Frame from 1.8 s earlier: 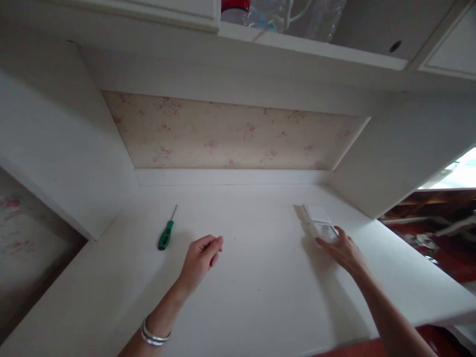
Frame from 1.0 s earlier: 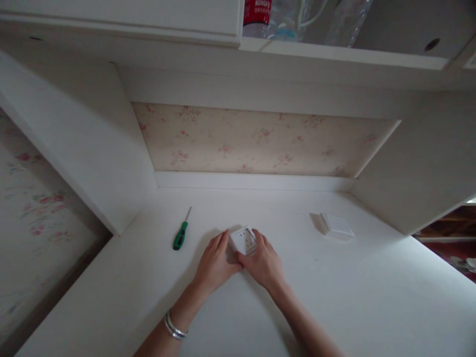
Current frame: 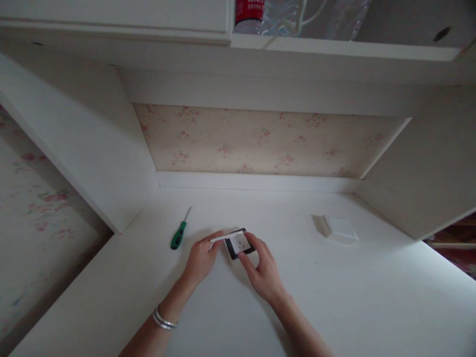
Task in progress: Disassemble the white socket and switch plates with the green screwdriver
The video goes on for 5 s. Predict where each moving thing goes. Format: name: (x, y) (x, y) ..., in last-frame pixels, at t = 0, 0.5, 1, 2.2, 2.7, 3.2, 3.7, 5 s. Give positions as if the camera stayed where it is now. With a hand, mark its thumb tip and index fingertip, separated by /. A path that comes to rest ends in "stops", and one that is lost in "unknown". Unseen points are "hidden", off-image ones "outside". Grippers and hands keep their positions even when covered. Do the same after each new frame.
white socket cover frame: (227, 236) (174, 207) hidden (171, 209) stops
green screwdriver: (180, 231) (180, 231) (180, 231) (272, 236) (267, 223) (261, 225) (254, 221) (250, 221)
left hand: (221, 240)/(225, 232) (177, 212)/(177, 213) unknown
right hand: (244, 253)/(247, 235) (249, 249)/(249, 238) (256, 247)/(253, 240) (277, 242)/(280, 229) (281, 201)/(272, 208) (267, 202)/(261, 210) (249, 192)/(253, 206) (248, 226)/(244, 221)

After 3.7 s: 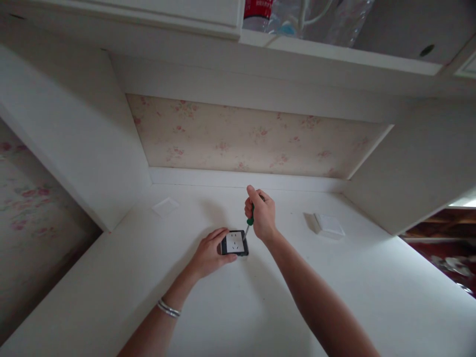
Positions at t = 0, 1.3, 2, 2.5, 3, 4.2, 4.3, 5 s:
right hand: (249, 190)/(253, 203) (249, 223)/(244, 218) (255, 222)/(247, 218) (247, 212)/(251, 217) (247, 223)/(243, 220) (254, 225)/(247, 217) (258, 225)/(247, 217) (251, 221)/(244, 217)

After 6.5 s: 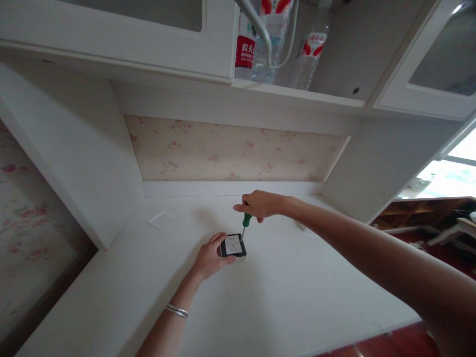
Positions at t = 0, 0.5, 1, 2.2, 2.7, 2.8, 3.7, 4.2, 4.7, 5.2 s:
right hand: (237, 212)/(246, 213) (238, 219)/(240, 211) (237, 215)/(243, 212) (241, 216)/(242, 212) (243, 219)/(236, 211) (240, 218)/(238, 211) (241, 216)/(239, 213) (245, 217)/(235, 210) (238, 216)/(239, 214) (242, 220)/(233, 210)

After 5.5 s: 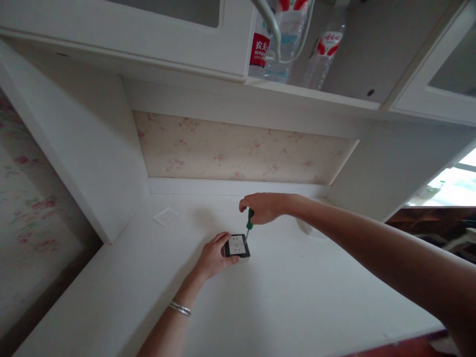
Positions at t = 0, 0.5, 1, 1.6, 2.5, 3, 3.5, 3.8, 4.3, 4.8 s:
green screwdriver: (250, 222) (248, 223) (247, 222) (242, 218) (232, 223) stops
right hand: (249, 220)/(242, 213) (240, 220)/(241, 214) (246, 221)/(244, 219) (244, 213)/(240, 213) (221, 215)/(234, 212) (223, 223)/(233, 215) (228, 225)/(230, 218) (229, 219)/(233, 216) (231, 222)/(226, 216) (233, 222)/(229, 217)

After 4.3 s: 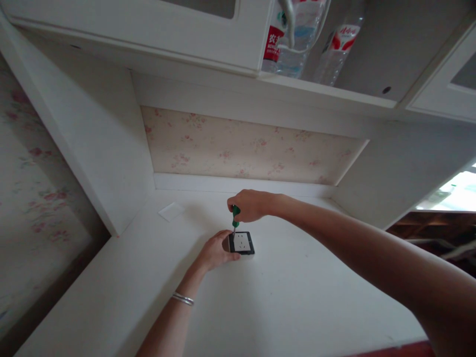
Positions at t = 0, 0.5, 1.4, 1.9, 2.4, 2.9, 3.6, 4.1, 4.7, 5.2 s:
right hand: (238, 219)/(233, 213) (241, 219)/(236, 214) (229, 217)/(242, 214) (235, 216)/(242, 214) (233, 221)/(236, 214) (236, 221)/(235, 215) (242, 220)/(235, 224) (232, 213)/(228, 211) (230, 210)/(231, 210) (226, 214)/(233, 209)

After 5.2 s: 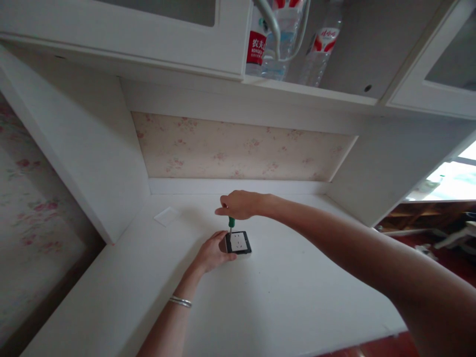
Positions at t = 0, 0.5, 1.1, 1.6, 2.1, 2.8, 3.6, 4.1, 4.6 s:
green screwdriver: (231, 221) (231, 221) (229, 221) (228, 222) (231, 220) (212, 213) (219, 210) (223, 190) (234, 209)
right hand: (220, 216)/(227, 210) (224, 221)/(224, 211) (225, 223)/(224, 214) (222, 219)/(223, 212) (221, 211)/(230, 205) (229, 219)/(227, 213) (212, 204)/(215, 200) (220, 189)/(222, 173) (232, 208)/(232, 192)

